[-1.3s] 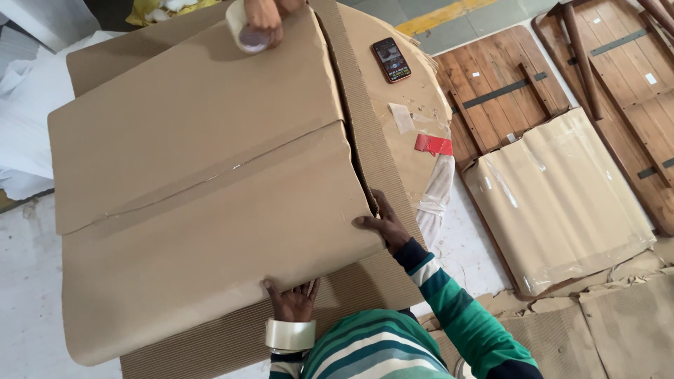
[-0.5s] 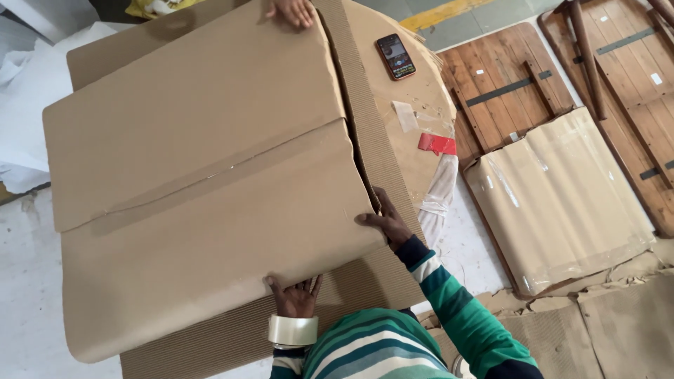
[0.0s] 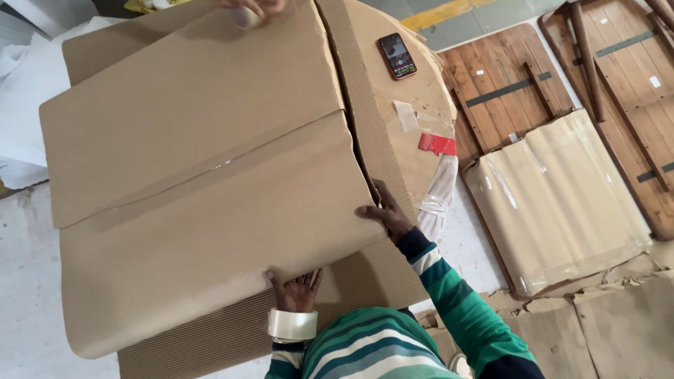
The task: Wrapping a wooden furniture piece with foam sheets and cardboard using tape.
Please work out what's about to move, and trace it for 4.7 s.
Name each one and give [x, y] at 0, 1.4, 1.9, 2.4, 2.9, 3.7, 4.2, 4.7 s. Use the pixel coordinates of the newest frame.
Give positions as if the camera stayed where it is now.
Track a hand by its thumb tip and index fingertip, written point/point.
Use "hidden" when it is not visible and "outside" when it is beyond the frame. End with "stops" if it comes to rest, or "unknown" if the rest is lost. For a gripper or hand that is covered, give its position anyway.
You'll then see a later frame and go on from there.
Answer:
left hand: [268, 274]/[293, 257] [268, 262]/[295, 247] [268, 262]/[294, 250] [267, 262]/[292, 247] [267, 262]/[293, 250] [279, 257]/[299, 245] stops

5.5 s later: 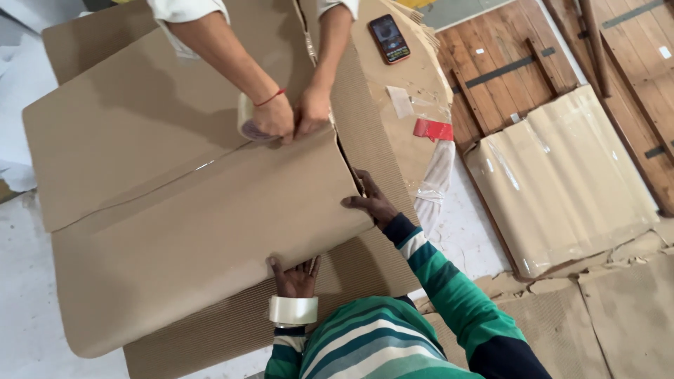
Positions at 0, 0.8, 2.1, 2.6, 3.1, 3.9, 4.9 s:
right hand: [345, 203]/[346, 172] [347, 206]/[347, 177] [353, 231]/[366, 195] [350, 233]/[364, 195] [350, 234]/[363, 199] [350, 236]/[363, 202] [355, 225]/[367, 193]

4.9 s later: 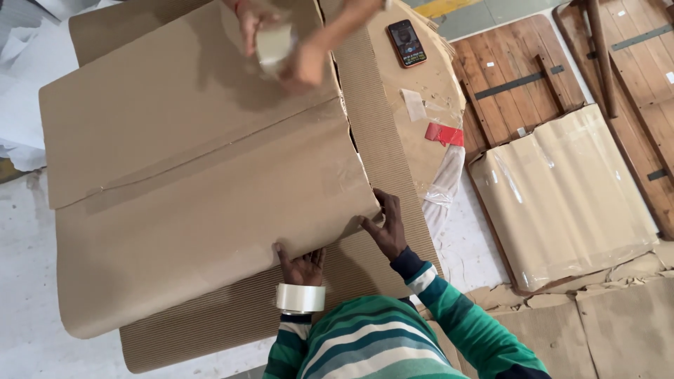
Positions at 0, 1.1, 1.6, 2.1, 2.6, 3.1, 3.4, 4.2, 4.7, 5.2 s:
cardboard-wrapped furniture panel: [203, 156] [206, 151] [204, 152] [196, 152] [197, 148] [197, 140] stops
left hand: [277, 245]/[301, 234] [275, 240]/[299, 229] [280, 237]/[303, 229] [280, 240]/[305, 230] [275, 246]/[300, 228] [264, 246]/[294, 225] [262, 247]/[283, 224] [258, 242]/[282, 219] [258, 237]/[284, 212] [272, 225]/[295, 209]
right hand: [360, 220]/[374, 189] [392, 200]/[380, 193] [385, 185]/[367, 188] [386, 183]/[369, 187] [383, 184]/[365, 187] [375, 183]/[359, 180] [373, 184]/[357, 182] [445, 204]/[434, 194] [441, 217]/[433, 210] [425, 221]/[417, 212]

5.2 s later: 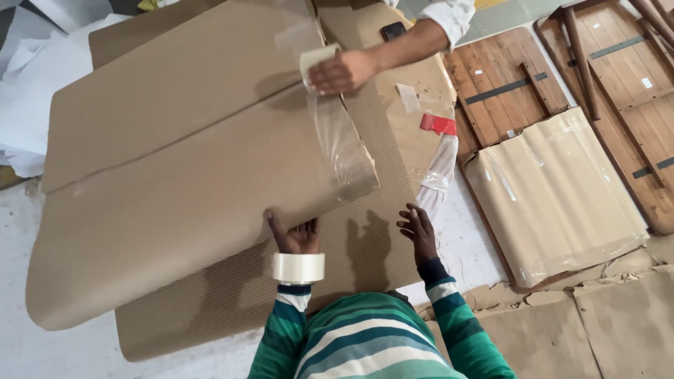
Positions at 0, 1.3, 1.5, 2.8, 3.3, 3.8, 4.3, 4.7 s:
cardboard-wrapped furniture panel: [195, 132] [193, 151] [193, 150] [222, 147] [215, 143] [253, 137] [263, 130] [264, 144]
left hand: [268, 214]/[291, 204] [281, 230]/[302, 218] [282, 229]/[301, 217] [296, 213]/[314, 207] [309, 242]/[293, 227] [202, 275]/[178, 285] [181, 281]/[180, 283] [180, 287]/[171, 288]
right hand: [415, 212]/[408, 205] [396, 212]/[390, 210] [393, 211]/[388, 209] unknown

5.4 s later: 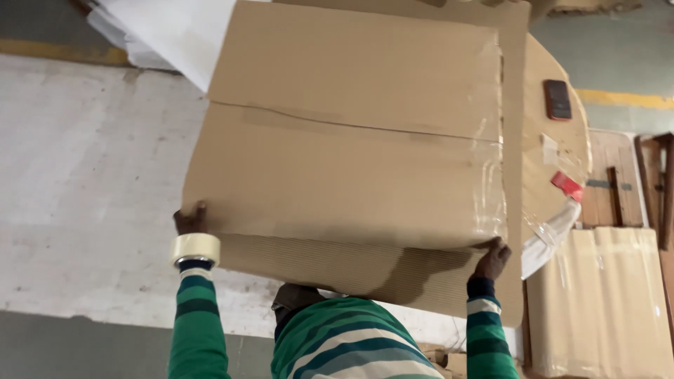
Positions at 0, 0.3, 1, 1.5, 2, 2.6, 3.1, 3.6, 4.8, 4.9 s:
cardboard-wrapped furniture panel: [355, 126] [378, 136] [359, 141] [352, 137] [364, 143] [367, 140] [367, 136] [368, 130] [376, 130] [369, 129]
left hand: [203, 201]/[187, 204] [228, 210]/[224, 209] [248, 196]/[265, 202] [245, 167]/[265, 171] [267, 190]/[284, 193] [269, 170]/[284, 175] [264, 123]/[280, 126] [273, 130]/[290, 135] [276, 196]/[293, 205] [270, 198]/[287, 206]
right hand: [493, 240]/[500, 239] [461, 223]/[485, 220] [355, 211]/[364, 196] [355, 211]/[363, 197] [340, 203]/[350, 182] [337, 201]/[349, 179] [336, 200]/[348, 177] [333, 198]/[344, 174] [336, 192]/[348, 171] [336, 192]/[349, 171]

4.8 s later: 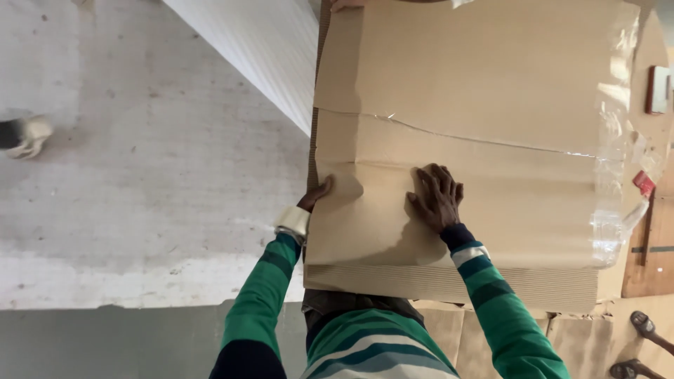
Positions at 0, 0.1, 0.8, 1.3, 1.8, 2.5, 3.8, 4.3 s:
cardboard-wrapped furniture panel: [469, 135] [464, 133] [465, 134] [466, 133] [462, 141] [448, 175] [474, 134] [465, 164]
left hand: [323, 184]/[335, 189] [321, 191]/[332, 193] [323, 252]/[324, 233] [322, 244]/[324, 228] [319, 220]/[314, 215] [352, 226]/[321, 204] [365, 210]/[339, 205] [352, 224]/[325, 215]
right hand: [408, 197]/[419, 170] [408, 197]/[420, 171] [406, 196]/[419, 168] [404, 198]/[418, 168] [357, 205]/[353, 172] [316, 191]/[319, 180] [335, 122]/[322, 105] [325, 137]/[330, 120]

